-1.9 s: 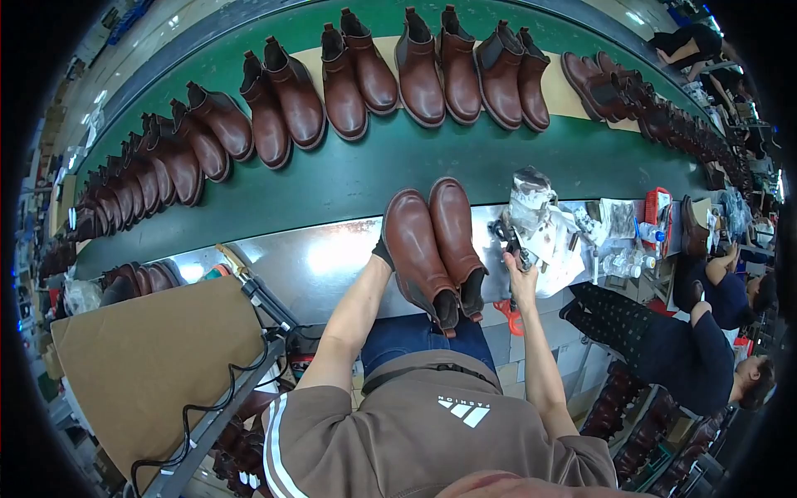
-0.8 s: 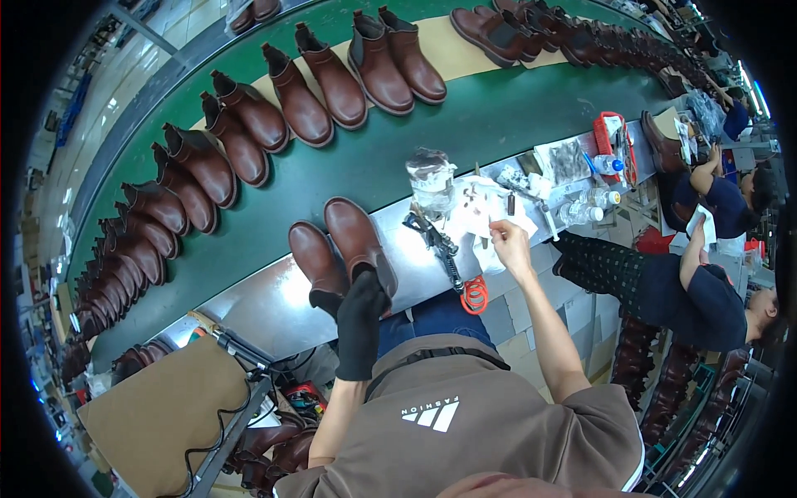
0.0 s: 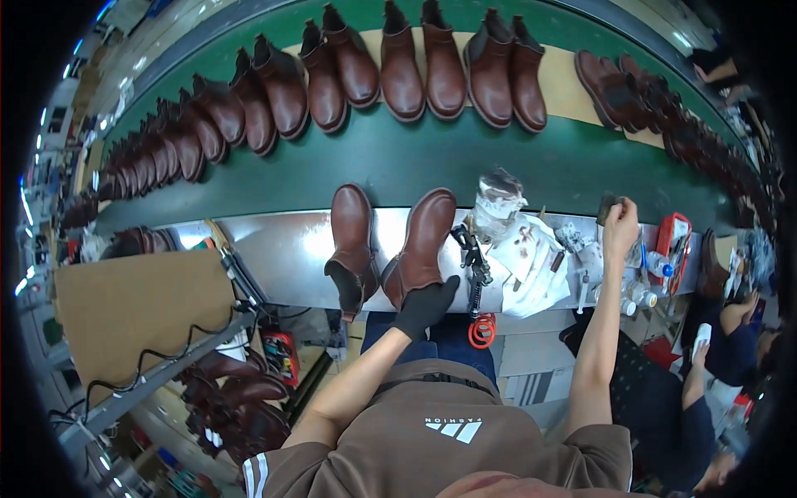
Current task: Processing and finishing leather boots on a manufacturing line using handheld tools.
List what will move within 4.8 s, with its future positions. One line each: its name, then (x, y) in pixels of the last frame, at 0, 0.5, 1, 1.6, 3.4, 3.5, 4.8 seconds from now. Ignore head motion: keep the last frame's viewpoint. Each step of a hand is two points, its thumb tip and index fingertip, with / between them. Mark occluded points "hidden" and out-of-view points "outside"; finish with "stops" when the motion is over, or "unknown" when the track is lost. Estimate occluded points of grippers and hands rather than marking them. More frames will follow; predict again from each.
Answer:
brown leather ankle boot: (351, 247) (351, 247) (351, 247) (351, 247) (351, 247) (351, 247) (335, 239)
brown leather ankle boot: (421, 247) (432, 262) (418, 241) (413, 246) (414, 234) (414, 233) (389, 216)
dark olive sponge block: (608, 209) (454, 203) (460, 204) hidden (598, 242) (597, 246) (577, 270)
left hand: (448, 294)/(456, 282) (469, 316)/(481, 297) (442, 277)/(429, 247) (445, 266)/(422, 218) (443, 257)/(436, 247) (444, 261)/(437, 255) (373, 271)/(364, 222)
right hand: (614, 205)/(617, 202) (447, 194)/(453, 173) (454, 195)/(461, 176) (406, 194)/(408, 181) (598, 225)/(610, 216) (602, 234)/(612, 227) (480, 271)/(496, 266)

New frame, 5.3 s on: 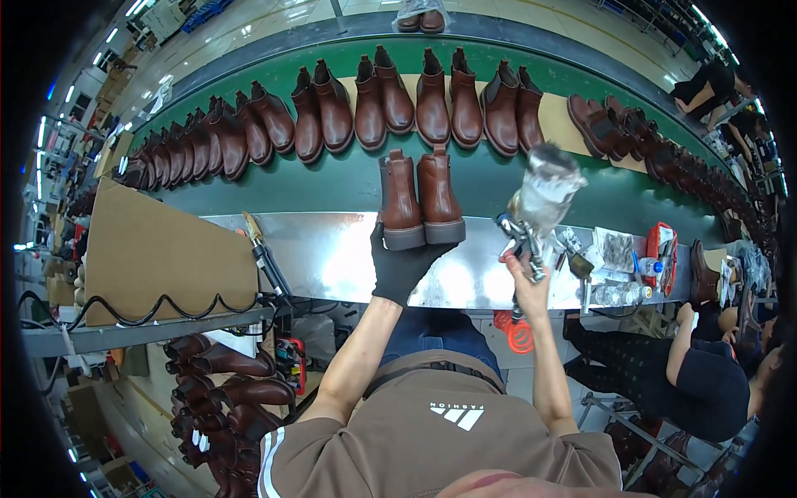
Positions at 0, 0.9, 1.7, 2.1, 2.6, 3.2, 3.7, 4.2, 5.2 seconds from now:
brown leather ankle boot: (401, 203) (390, 240) stops
brown leather ankle boot: (440, 198) (426, 243) (426, 243) (427, 235) (447, 185) (348, 175) (329, 179) (319, 186) (337, 189)
spray gun with plastic-wrapped cup: (532, 222) (489, 235) stops
brass-tipped heating iron with black handle: (264, 258) (264, 258) (287, 247) (481, 274) (511, 290) (298, 234) (303, 244) (314, 244) (300, 251)
left hand: (395, 217)/(415, 199) (379, 275)/(398, 270) (322, 282)/(316, 281) (404, 287)/(418, 281) (423, 169)/(433, 154) (281, 192)/(291, 184) (259, 201)/(278, 193) (265, 203)/(284, 195) (275, 207)/(297, 201)
right hand: (507, 261)/(507, 261) (483, 262)/(494, 272) (324, 298)/(340, 274) (458, 305)/(457, 306) (471, 330)/(490, 327) (330, 279)/(341, 260) (333, 291)/(348, 285) (344, 293)/(356, 282) (334, 297)/(349, 291)

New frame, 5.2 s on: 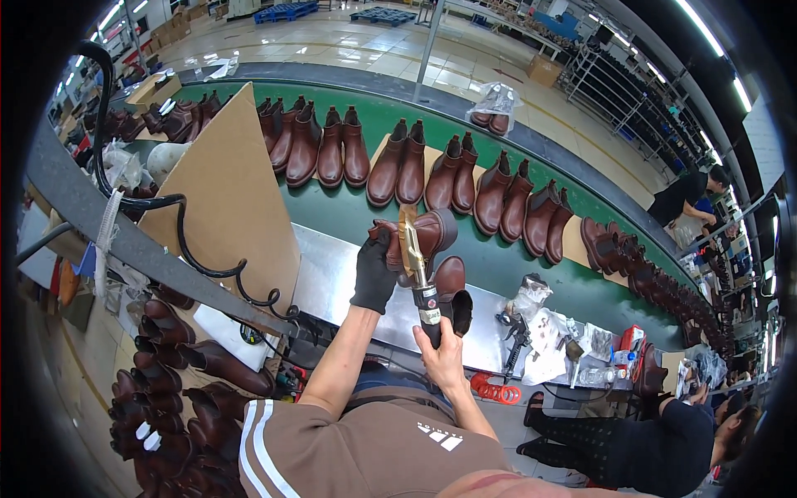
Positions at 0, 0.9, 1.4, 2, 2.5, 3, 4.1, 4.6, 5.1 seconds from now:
brown leather ankle boot: (421, 239) (400, 237) (397, 233) (404, 235) (408, 241) (416, 250) (393, 238) (397, 238) (407, 253)
brass-tipped heating iron with black handle: (420, 279) (397, 274) (391, 265) (403, 273) (400, 277) (452, 282) (400, 271) (401, 270) (445, 277)
left hand: (385, 232)/(402, 235) (358, 229)/(375, 231) (348, 221)/(365, 218) (353, 216)/(376, 213) (357, 228)/(374, 225) (384, 233)/(399, 230) (361, 223)/(366, 210) (359, 219)/(371, 211) (378, 225)/(399, 225)
right hand: (416, 330)/(429, 329) (398, 327)/(418, 320) (393, 319)/(411, 314) (399, 322)/(413, 321) (396, 330)/(415, 327) (434, 331)/(445, 331) (397, 324)/(413, 323) (397, 324)/(413, 323) (431, 325)/(442, 324)

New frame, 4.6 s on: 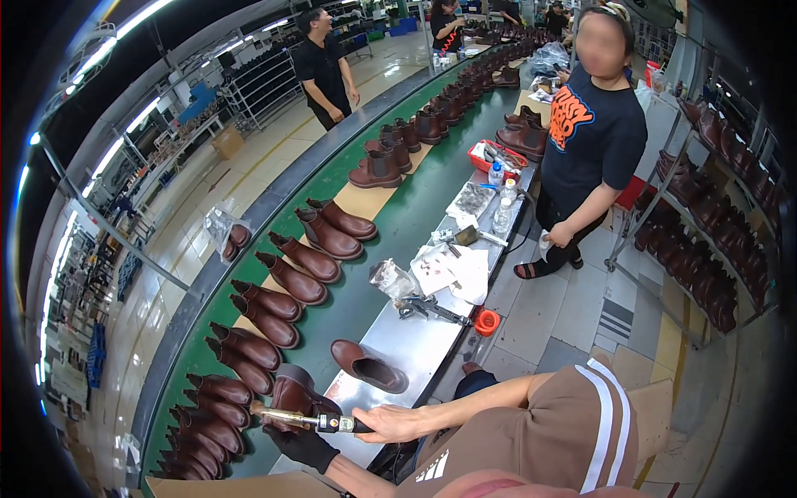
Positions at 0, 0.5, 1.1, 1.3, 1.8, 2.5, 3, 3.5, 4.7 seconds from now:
brown leather ankle boot: (296, 397) (304, 400) (304, 408) (304, 406) (308, 401) (314, 395) (311, 392) (301, 398) (269, 447)
brass-tipped heating iron with black handle: (311, 421) (324, 386) (319, 404) (317, 401) (322, 404) (318, 416) (316, 417) (325, 385) (330, 402)
left hand: (268, 431)/(265, 416) (273, 421)/(279, 400) (281, 426)/(284, 410) (289, 415)/(288, 407) (283, 427)/(285, 410) (306, 415)/(281, 413) (306, 416)/(281, 409) (279, 415)/(282, 398) (260, 460)/(239, 459)
right hand: (358, 438)/(364, 421) (365, 412)/(369, 400) (363, 423)/(365, 411) (362, 421)/(365, 410) (367, 424)/(370, 412) (361, 434)/(363, 417) (357, 434)/(360, 417) (364, 414)/(368, 402) (350, 422)/(356, 417)

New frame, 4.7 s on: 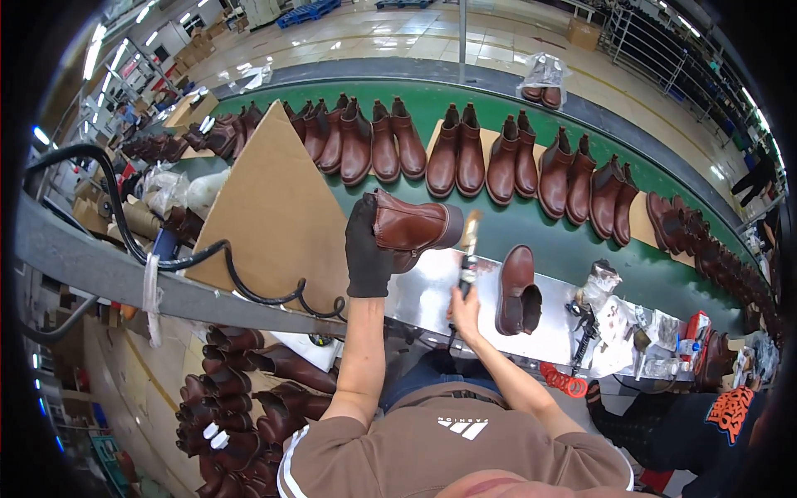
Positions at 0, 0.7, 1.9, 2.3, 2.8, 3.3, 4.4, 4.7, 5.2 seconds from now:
brown leather ankle boot: (412, 228) (426, 219) (626, 287) (601, 321) (592, 319) (592, 332) stops
brass-tipped heating iron with black handle: (468, 264) (385, 291) (416, 271) stops
thin pointed stick tool: hidden hidden (618, 336) (611, 334) (634, 353) (626, 331) (636, 319) (642, 316) (646, 319)
left hand: (390, 223)/(376, 196) (409, 206)/(402, 175) (645, 259)/(645, 260) (616, 292)/(615, 297) (612, 288)/(611, 295) (619, 304)/(614, 312) stops
right hand: (452, 290)/(458, 293) (393, 303)/(399, 287) (625, 344)/(632, 342) (591, 346)/(601, 344) (622, 367)/(621, 350) (615, 341)/(617, 330) (618, 328)/(613, 340) stops

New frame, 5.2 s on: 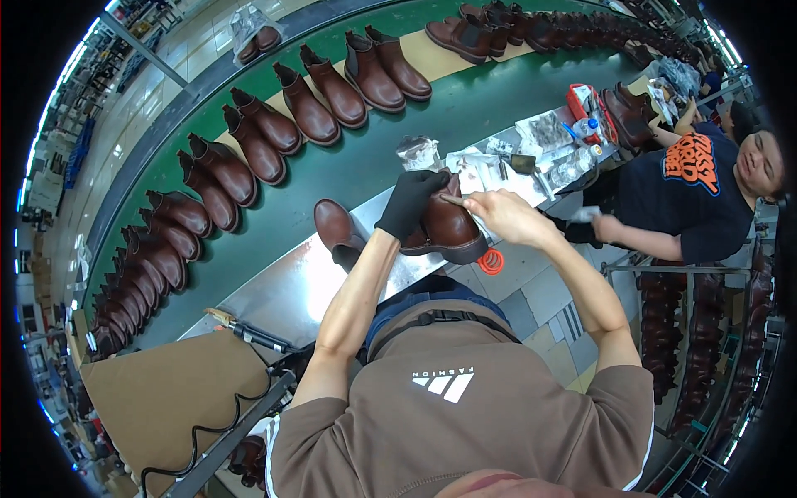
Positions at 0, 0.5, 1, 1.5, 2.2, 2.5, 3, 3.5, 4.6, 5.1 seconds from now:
brown leather ankle boot: (339, 234) (339, 234) (341, 254) (338, 221) (326, 229) (334, 251) (346, 248) (338, 250) (329, 273) (328, 277)
brown leather ankle boot: (448, 222) (380, 198) (374, 221) (377, 197) (365, 204) (375, 241) (376, 226) stops
thin pointed stick tool: (461, 203) (489, 189) (473, 198) (473, 198) (473, 198) (473, 198) (473, 198) (479, 179) (355, 311) (357, 316)
left hand: (443, 178)/(447, 189) (422, 220)/(416, 221) (343, 274)/(346, 268) (375, 241)/(348, 213) (382, 245)/(346, 220) (377, 272)/(343, 237) (355, 277)/(344, 264) (355, 290)/(338, 277) (334, 325)/(328, 301) (333, 313)/(335, 307)
right hand: (467, 203)/(476, 215) (483, 187)/(486, 171) (412, 214)/(405, 223) (403, 200)/(403, 216) (394, 205)/(399, 219) (361, 202)/(341, 191) (368, 248)/(361, 248) (487, 193)/(485, 180) (360, 316)/(361, 317) (365, 320)/(363, 320)

